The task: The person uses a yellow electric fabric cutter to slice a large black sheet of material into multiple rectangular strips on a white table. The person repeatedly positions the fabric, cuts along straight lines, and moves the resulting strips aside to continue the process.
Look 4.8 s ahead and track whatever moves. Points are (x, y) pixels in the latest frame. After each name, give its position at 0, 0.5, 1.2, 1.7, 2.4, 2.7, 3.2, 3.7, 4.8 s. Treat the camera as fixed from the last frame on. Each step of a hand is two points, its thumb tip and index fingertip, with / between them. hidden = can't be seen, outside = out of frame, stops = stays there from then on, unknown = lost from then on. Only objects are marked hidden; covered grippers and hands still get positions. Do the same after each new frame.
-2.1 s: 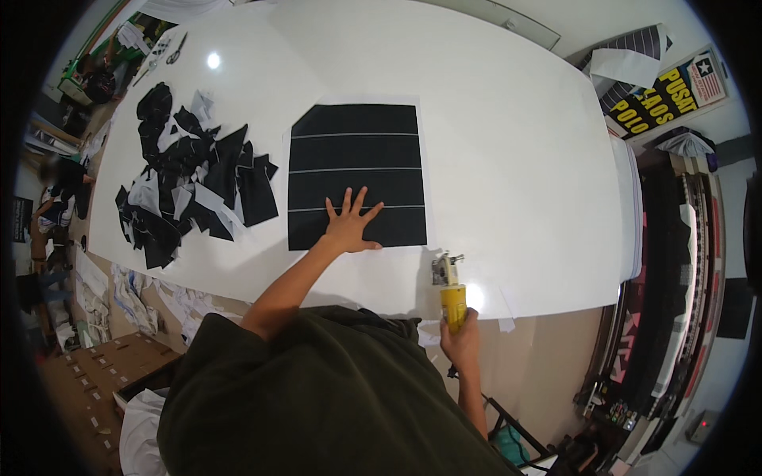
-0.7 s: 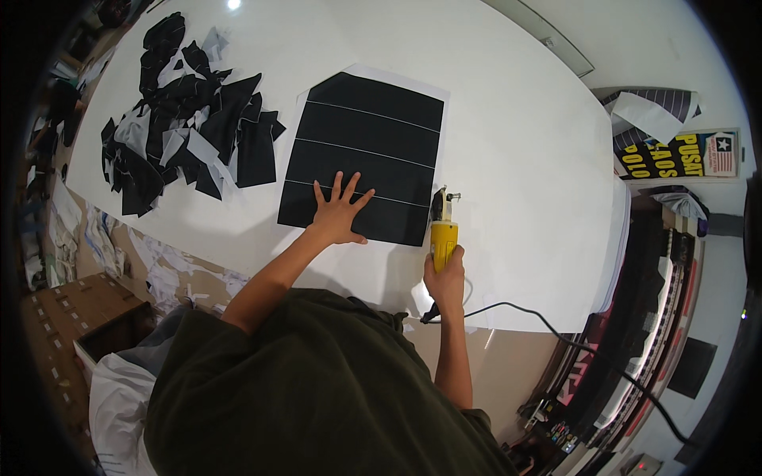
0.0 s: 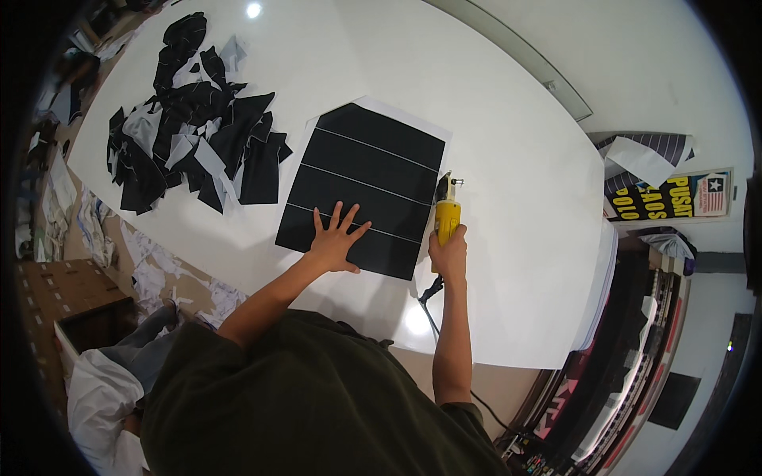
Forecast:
yellow electric fabric cutter: (448, 214) (456, 172) (488, 215) (479, 303) (432, 308) (421, 310) (379, 332) (389, 305) (405, 244)
black fabric sheet with white lines: (363, 190) (363, 190) (342, 206) (369, 211) (325, 238) (336, 171) (335, 188) stops
right hand: (434, 233)/(454, 232) (443, 188)/(463, 189) (476, 228)/(490, 231) (466, 315)/(478, 317) (414, 325)/(433, 323) (403, 328)/(426, 324) (365, 351)/(390, 344) (374, 325)/(396, 320) (392, 264)/(413, 261)

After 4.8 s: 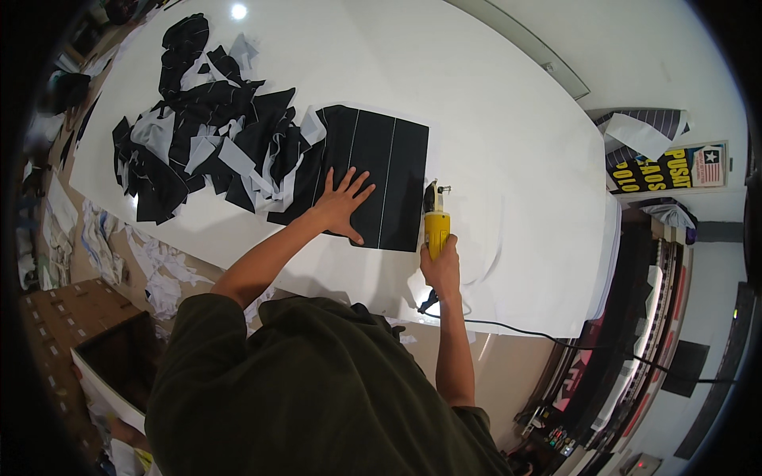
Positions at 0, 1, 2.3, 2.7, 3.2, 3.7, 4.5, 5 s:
yellow electric fabric cutter: (437, 226) (445, 146) (498, 279) (442, 292) (438, 277) (446, 258) (467, 198) (477, 160)
black fabric sheet with white lines: (360, 176) (360, 176) (413, 154) (397, 153) stops
right hand: (427, 246)/(445, 242) (434, 163)/(453, 162) (486, 291)/(499, 291) (430, 310)/(449, 305) (422, 295)/(443, 291) (430, 276)/(449, 276) (453, 213)/(470, 215) (465, 175)/(481, 178)

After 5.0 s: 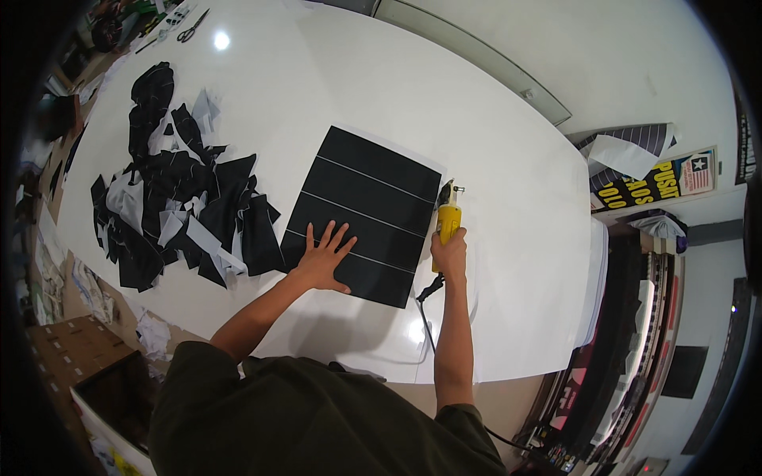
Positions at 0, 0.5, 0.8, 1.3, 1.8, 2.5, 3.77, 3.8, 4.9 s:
yellow electric fabric cutter: (449, 218) (462, 182) (472, 222) (453, 312) (385, 349) (382, 329) (400, 261) (401, 259) (440, 191)
black fabric sheet with white lines: (364, 214) (362, 220) (354, 225) (369, 209) (329, 206) (319, 210) stops
right hand: (436, 235)/(454, 235) (452, 198)/(471, 200) (461, 235)/(477, 238) (439, 329)/(457, 326) (374, 369)/(397, 360) (365, 347)/(389, 342) (385, 281)/(406, 279) (386, 278)/(407, 277) (430, 205)/(449, 208)

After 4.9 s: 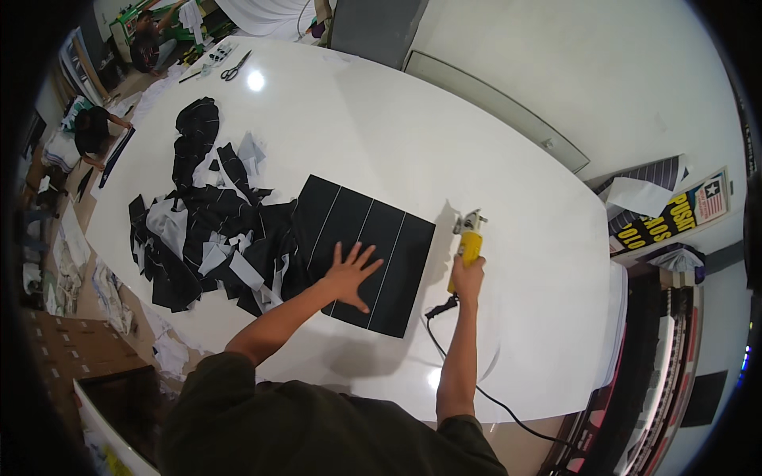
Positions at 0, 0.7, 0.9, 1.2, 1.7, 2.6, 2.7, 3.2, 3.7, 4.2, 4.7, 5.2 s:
yellow electric fabric cutter: (469, 244) (503, 367) (466, 374) (415, 390) (415, 370) (429, 321) (432, 312) (441, 272) (446, 248) (471, 251) (457, 369) (409, 399)
black fabric sheet with white lines: (361, 253) (464, 285) (464, 286) (454, 295) (446, 289) (446, 289) (446, 289) (446, 289) (446, 289) (446, 289) (463, 297) (440, 298)
black rectangular fabric strip: hidden hidden hidden hidden hidden hidden hidden hidden (405, 276) (333, 259) (310, 270) (310, 270)
left hand: (362, 314)/(380, 260) (452, 330)/(473, 284) (390, 317)/(404, 269) (382, 335)/(390, 286) (373, 331)/(389, 280) stops
right hand: (460, 257)/(476, 260) (491, 379)/(502, 377) (456, 390)/(470, 384) (405, 408)/(426, 401) (400, 387)/(422, 382) (416, 339)/(436, 336) (418, 330)/(438, 328) (429, 290)/(449, 288) (435, 265)/(453, 264) (457, 264)/(475, 266) (442, 384)/(463, 380) (396, 417)/(419, 410)

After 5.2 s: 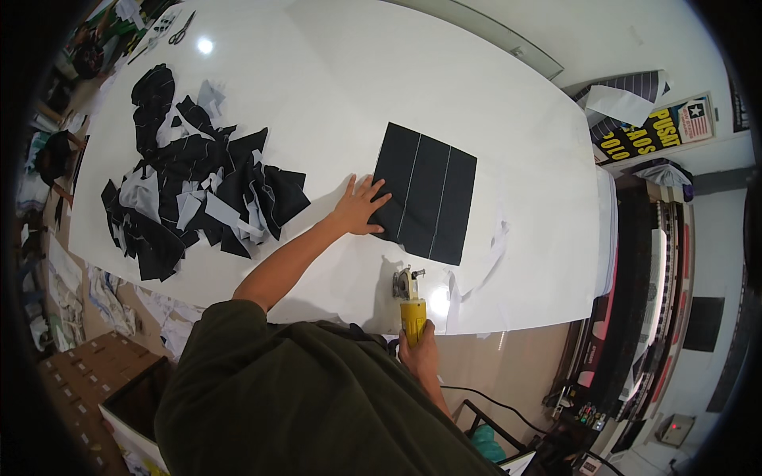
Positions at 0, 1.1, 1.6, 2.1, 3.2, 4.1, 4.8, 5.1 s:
yellow electric fabric cutter: (413, 313) (393, 291) (396, 282) (407, 243) (422, 169) (457, 212) (423, 311) (426, 301)
black rectangular fabric strip: hidden hidden hidden hidden (385, 190) (288, 174) (297, 179) (297, 179)
left hand: (380, 233)/(389, 195) (363, 253)/(370, 200) unknown
right hand: (404, 334)/(426, 323) (379, 310)/(402, 303) (382, 301)/(404, 297) (393, 263)/(411, 261) (409, 185)/(431, 185) (446, 227)/(467, 226) (411, 328)/(432, 322) (413, 317)/(434, 311)

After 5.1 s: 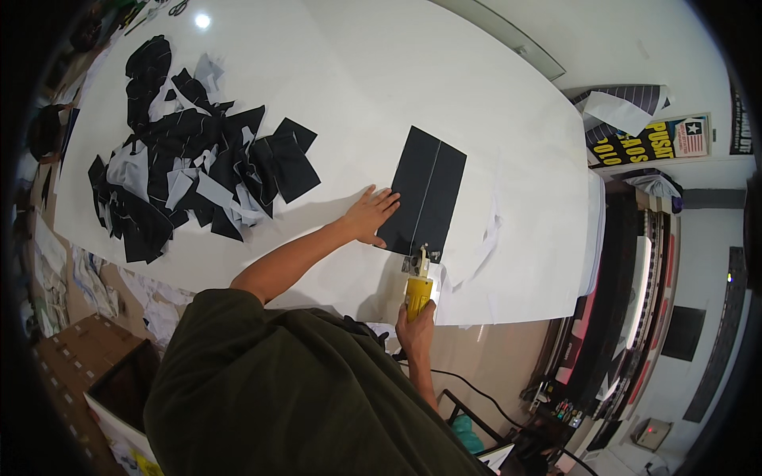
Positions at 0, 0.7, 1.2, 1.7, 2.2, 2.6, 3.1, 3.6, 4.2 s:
yellow electric fabric cutter: (418, 290) (425, 261) (435, 221) (447, 184) (451, 162) (459, 148) (498, 193) (480, 215) (484, 227)
black fabric sheet with white lines: (425, 193) (425, 193) (425, 193) (425, 193) (425, 193) (423, 190) (380, 192) (181, 150) hidden
right hand: (404, 306)/(425, 301) (412, 279)/(432, 275) (425, 240)/(441, 240) (435, 203)/(453, 204) (439, 179)/(459, 180) (449, 165)/(469, 167) (496, 200)/(500, 205) (480, 215)/(478, 220) (495, 226)/(507, 231)

